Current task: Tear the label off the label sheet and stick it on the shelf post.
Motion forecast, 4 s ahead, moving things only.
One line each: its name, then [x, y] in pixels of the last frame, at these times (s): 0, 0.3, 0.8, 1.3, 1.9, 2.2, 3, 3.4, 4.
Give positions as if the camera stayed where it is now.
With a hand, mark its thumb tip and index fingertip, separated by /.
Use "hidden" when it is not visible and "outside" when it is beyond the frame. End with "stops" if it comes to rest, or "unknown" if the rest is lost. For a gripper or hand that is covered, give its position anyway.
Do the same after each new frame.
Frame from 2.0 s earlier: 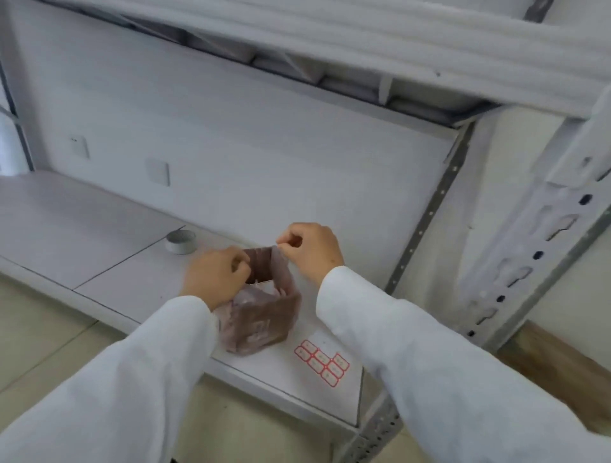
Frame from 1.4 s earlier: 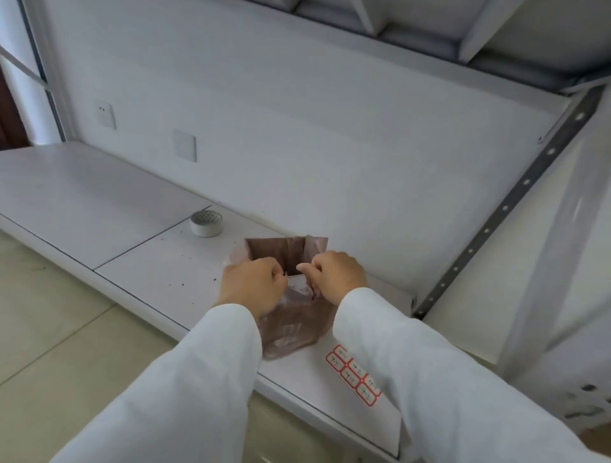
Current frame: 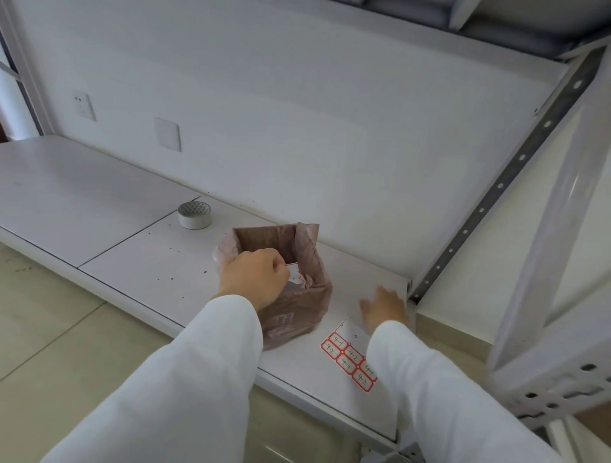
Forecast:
sheet of red-bordered labels: [350, 355] [352, 352] [370, 284] [445, 266] [420, 314] [411, 329] [385, 321] [346, 336] [363, 377]
red-bordered label marked 4-2: hidden [372, 357] [381, 273] [431, 246] [425, 269] [411, 264] [371, 248] [356, 261] [352, 250]
left hand: [277, 259]/[284, 268] [285, 260]/[290, 268] [358, 266]/[360, 256] [429, 258]/[436, 238] [437, 276]/[431, 267] [416, 272]/[417, 278] [360, 236]/[365, 259] [349, 248]/[340, 256] [351, 237]/[335, 246]
right hand: [361, 299]/[373, 292] [346, 370]/[383, 357] [370, 283]/[392, 263] [423, 269]/[411, 253] [433, 273]/[429, 295] [427, 278]/[413, 287] [415, 297]/[400, 290] [371, 353]/[359, 336] [374, 305]/[359, 326]

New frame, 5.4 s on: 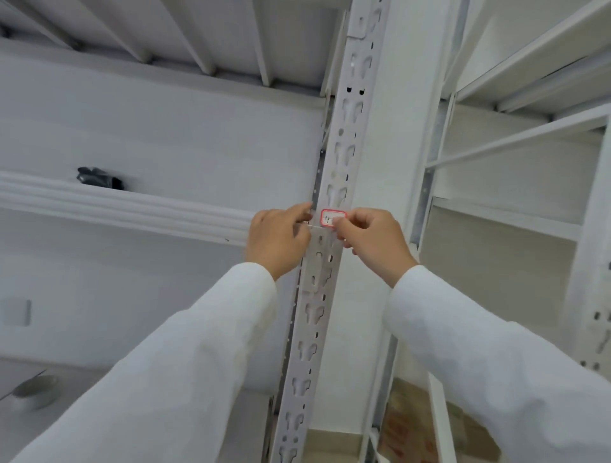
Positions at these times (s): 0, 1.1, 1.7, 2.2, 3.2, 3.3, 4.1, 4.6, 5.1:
left hand: [299, 220]/[312, 198] [303, 219]/[318, 206] [315, 200]/[320, 215] [328, 199]/[320, 218] [306, 191]/[306, 222] [306, 191]/[307, 221] [307, 193]/[308, 221] [307, 195]/[309, 218] [305, 199]/[303, 227]
right hand: [336, 218]/[334, 233] [332, 211]/[329, 225] [334, 211]/[331, 227] [344, 210]/[334, 230] [341, 210]/[335, 220] [336, 221]/[331, 218] [316, 202]/[341, 224] [332, 228]/[333, 218] [359, 233]/[357, 222]

